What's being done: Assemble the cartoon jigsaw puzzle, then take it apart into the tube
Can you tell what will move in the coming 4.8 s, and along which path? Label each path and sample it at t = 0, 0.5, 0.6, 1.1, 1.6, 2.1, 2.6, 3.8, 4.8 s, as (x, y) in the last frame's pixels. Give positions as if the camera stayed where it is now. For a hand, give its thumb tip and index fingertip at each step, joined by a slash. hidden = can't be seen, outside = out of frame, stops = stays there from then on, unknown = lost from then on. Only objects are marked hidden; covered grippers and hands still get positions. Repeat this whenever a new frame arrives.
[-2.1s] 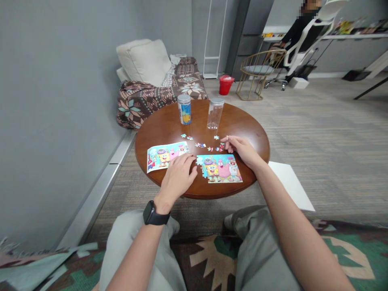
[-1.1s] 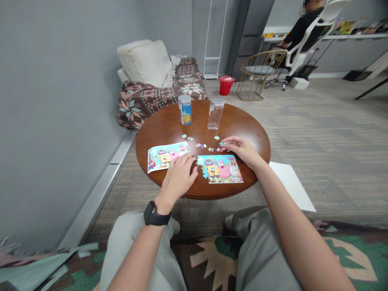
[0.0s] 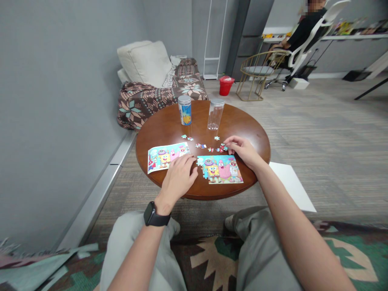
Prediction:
turquoise jigsaw piece: (224, 145) (224, 147) (224, 147) (224, 146) (223, 146) (232, 148) (233, 148) (201, 159) (200, 165)
right hand: (224, 145)/(225, 145) (224, 145)/(225, 142) (223, 144)/(225, 142) (223, 148)/(225, 142) (222, 146)/(225, 145) (233, 148)/(230, 142) (233, 147)/(233, 141) (202, 164)/(202, 159) (200, 171)/(204, 167)

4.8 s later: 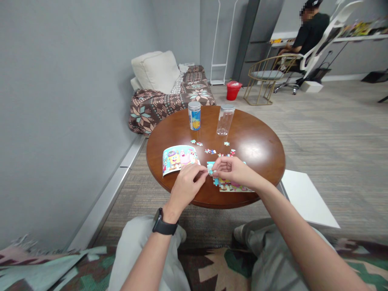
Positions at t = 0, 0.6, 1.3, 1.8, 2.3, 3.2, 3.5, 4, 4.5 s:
left hand: (206, 173)/(208, 175) (206, 175)/(208, 178) (202, 173)/(205, 169) (202, 175)/(203, 171) (205, 179)/(208, 170) stops
right hand: (211, 178)/(214, 173) (210, 173)/(213, 170) (213, 168)/(212, 170) (212, 168)/(211, 170) (211, 171)/(209, 173) (214, 162)/(212, 167) (213, 162)/(213, 166) (222, 150)/(219, 157) (240, 140)/(235, 147)

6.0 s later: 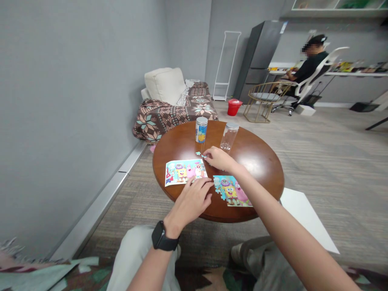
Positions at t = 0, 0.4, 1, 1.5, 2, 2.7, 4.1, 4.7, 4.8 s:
light blue-green jigsaw piece: (198, 154) (195, 154) (189, 156) (181, 161) (187, 158) (209, 179) (213, 178) stops
left hand: (210, 195)/(215, 186) (211, 195)/(215, 187) (211, 195)/(215, 188) (211, 195)/(214, 189) (211, 195)/(214, 191) (208, 178)/(208, 178) (210, 183)/(216, 182) stops
right hand: (206, 158)/(204, 157) (197, 156)/(197, 157) (189, 157)/(188, 154) (180, 162)/(185, 161) (188, 158)/(187, 156) (219, 182)/(220, 173) (214, 174)/(212, 174) (219, 174)/(213, 171) (219, 174)/(213, 171)

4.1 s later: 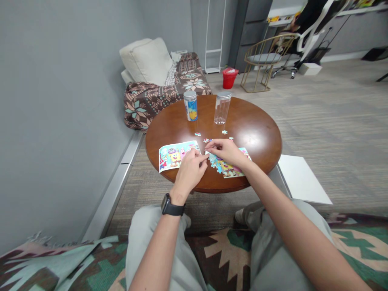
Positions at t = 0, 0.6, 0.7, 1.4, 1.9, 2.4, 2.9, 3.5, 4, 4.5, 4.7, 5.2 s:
left hand: (205, 159)/(210, 157) (206, 161)/(211, 157) (206, 161)/(211, 157) (207, 162)/(211, 156) (207, 162)/(211, 157) (207, 161)/(210, 157) (207, 162)/(210, 156) (215, 168)/(220, 161) (215, 168)/(219, 161) (215, 168)/(219, 158) (216, 169)/(220, 159) (213, 165)/(215, 160)
right hand: (208, 150)/(205, 151) (213, 149)/(206, 147) (213, 149)/(206, 147) (214, 144)/(209, 143) (224, 131)/(221, 132) (227, 129)/(223, 132) (231, 143)/(229, 144) (236, 153)/(231, 156) (238, 152)/(229, 152) (230, 163)/(225, 147) (222, 167)/(218, 152) (240, 160)/(228, 151)

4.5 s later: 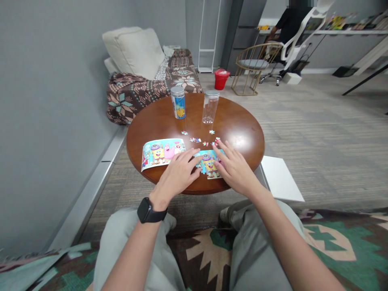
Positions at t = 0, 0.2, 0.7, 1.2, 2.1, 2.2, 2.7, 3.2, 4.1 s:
left hand: (200, 169)/(204, 158) (201, 170)/(206, 159) (198, 165)/(201, 161) (198, 167)/(202, 161) (198, 167)/(201, 162) (198, 167)/(201, 162) (198, 167)/(201, 161) (195, 165)/(197, 157) (191, 162)/(193, 158)
right hand: (214, 164)/(210, 147) (207, 168)/(204, 152) (224, 160)/(214, 151) (221, 166)/(214, 163) (223, 166)/(214, 162) (223, 167)/(214, 163) (235, 155)/(229, 160) (236, 154)/(228, 155) (234, 153)/(227, 155)

